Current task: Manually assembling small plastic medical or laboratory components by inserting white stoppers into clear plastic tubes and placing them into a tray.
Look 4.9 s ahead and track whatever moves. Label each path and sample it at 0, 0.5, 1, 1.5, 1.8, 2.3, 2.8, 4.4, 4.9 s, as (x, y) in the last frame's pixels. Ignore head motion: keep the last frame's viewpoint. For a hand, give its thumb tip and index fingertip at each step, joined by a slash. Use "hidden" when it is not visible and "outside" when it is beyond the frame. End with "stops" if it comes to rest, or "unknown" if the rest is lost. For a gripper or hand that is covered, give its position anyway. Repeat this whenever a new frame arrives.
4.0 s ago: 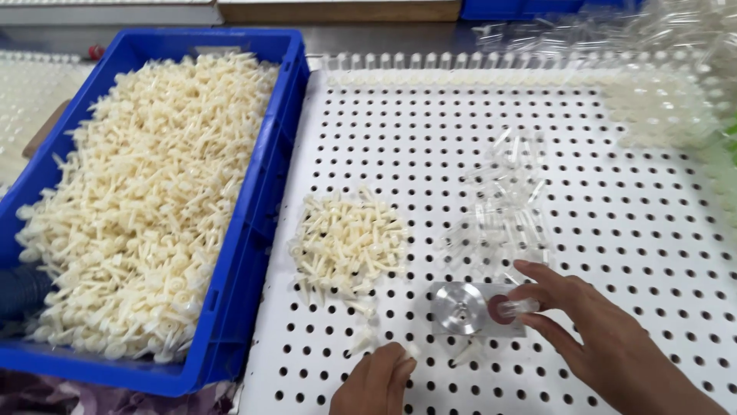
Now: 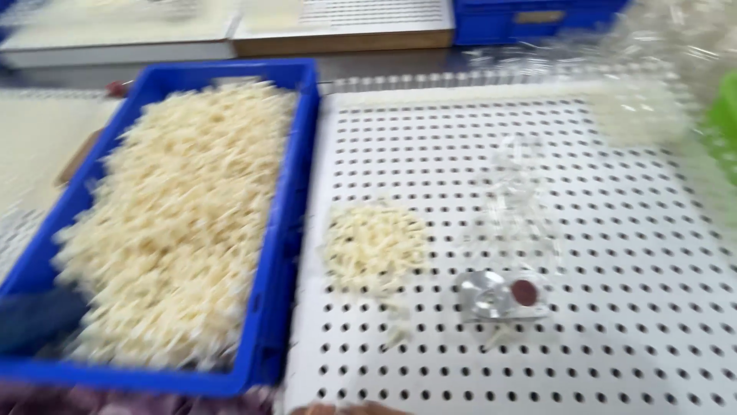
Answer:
clear plastic tube: hidden (545, 250) (591, 282) (525, 293) (516, 292) (522, 297) (509, 361) (687, 129) hidden
white plastic stopper: hidden hidden hidden (385, 312) (397, 316) (419, 328) (474, 367) hidden hidden

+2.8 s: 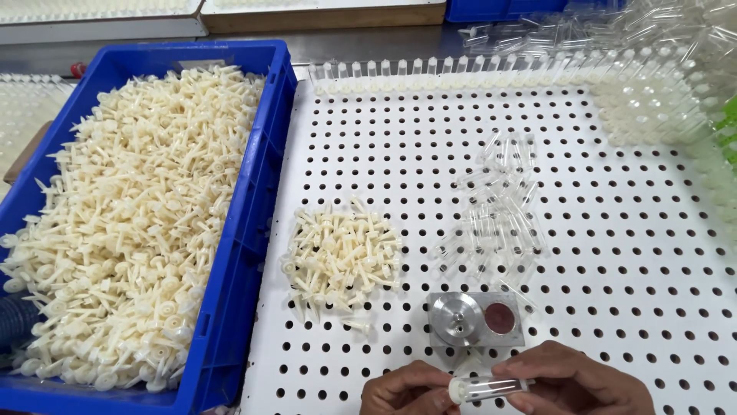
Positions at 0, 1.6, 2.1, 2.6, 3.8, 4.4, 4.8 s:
clear plastic tube: (497, 387) (729, 128) hidden hidden hidden hidden hidden
clear plastic tube: hidden hidden (584, 168) (594, 202) (514, 319) (510, 330) (505, 401)
white plastic stopper: hidden hidden hidden hidden hidden (400, 366) (466, 405)
right hand: (523, 392)/(518, 367) (720, 138)/(730, 129) (594, 178)/(587, 162) (595, 206)/(597, 189) (536, 335)/(527, 303) (528, 346)/(522, 317) (537, 405)/(529, 379)

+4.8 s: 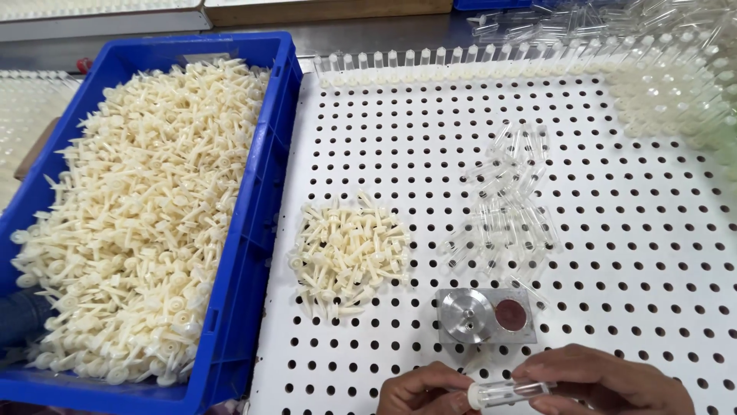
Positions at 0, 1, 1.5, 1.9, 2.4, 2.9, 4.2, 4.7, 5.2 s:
clear plastic tube: (515, 391) (716, 138) hidden hidden hidden hidden hidden hidden hidden
clear plastic tube: hidden hidden (549, 212) (614, 248) (525, 316) (521, 319) (696, 134) hidden hidden
white plastic stopper: hidden hidden hidden hidden (378, 325) (400, 362) (680, 138) hidden hidden
clear plastic tube: hidden hidden hidden hidden hidden hidden hidden (543, 138) (582, 213)
right hand: (547, 395)/(540, 370) (706, 149)/(711, 138) (561, 214)/(563, 205) (600, 259)/(599, 237) (542, 331)/(533, 300) (538, 337)/(533, 307) (698, 147)/(702, 139) (565, 160)/(547, 142) (585, 225)/(599, 217)

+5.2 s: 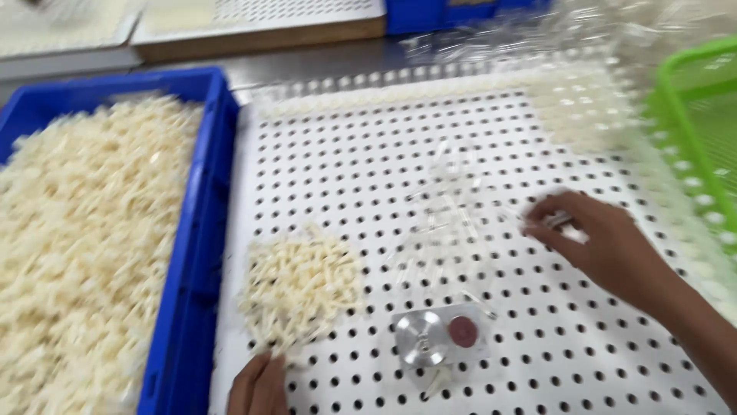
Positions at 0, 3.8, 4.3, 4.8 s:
clear plastic tube: (521, 220) (589, 135) hidden hidden
clear plastic tube: (479, 304) (479, 304) (473, 303) (531, 311)
right hand: (524, 231)/(536, 223) (585, 143)/(583, 132) (481, 313)/(481, 301) (530, 337)/(526, 302)

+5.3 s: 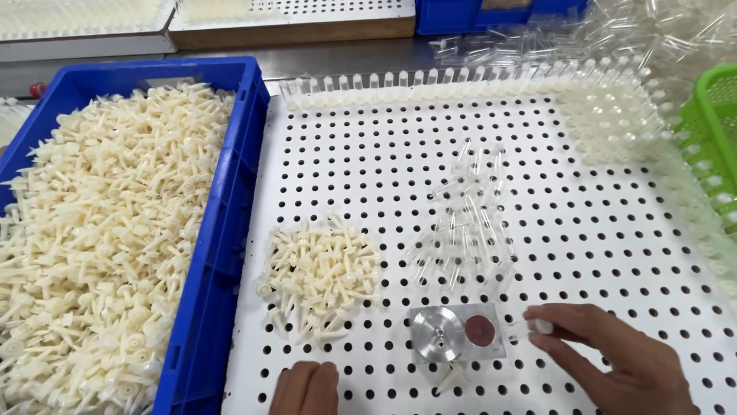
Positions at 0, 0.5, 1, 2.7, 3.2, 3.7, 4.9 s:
clear plastic tube: (529, 329) (493, 328) (473, 396) (667, 142) hidden hidden hidden
white plastic stopper: hidden (331, 372) (427, 405) (659, 151) hidden hidden hidden
clear plastic tube: hidden hidden hidden hidden (610, 137) (619, 141) (495, 367)
white plastic stopper: hidden hidden hidden hidden hidden (612, 151) (464, 392)
left hand: (326, 386)/(331, 369) (338, 376)/(333, 364) (411, 405)/(416, 393) unknown
right hand: (545, 342)/(540, 315) (506, 344)/(499, 316) (503, 400)/(495, 369) (656, 149)/(661, 132) (609, 134)/(615, 128) (620, 139)/(622, 131) (518, 352)/(510, 344)

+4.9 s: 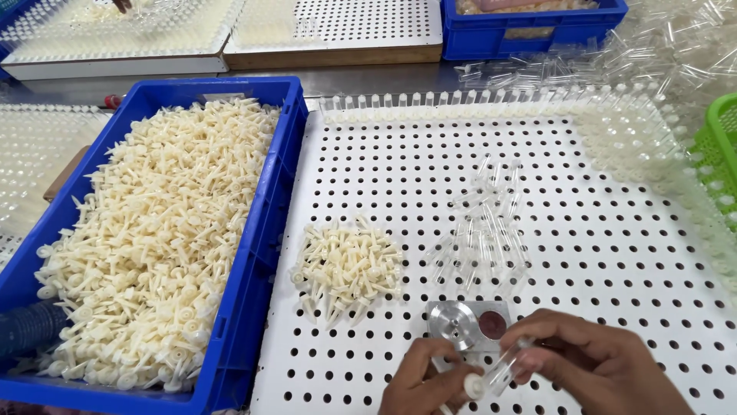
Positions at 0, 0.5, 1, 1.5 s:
clear plastic tube: (504, 367) (574, 320) (551, 327) (508, 321)
white plastic stopper: (473, 385) (347, 364) (380, 370) (417, 377)
left hand: (474, 388)/(479, 372) (336, 376)/(335, 365) outside/(395, 405) (408, 377)/(409, 367)
right hand: (527, 353)/(520, 347) (584, 322)/(586, 307) (565, 337)/(568, 318) (523, 338)/(515, 306)

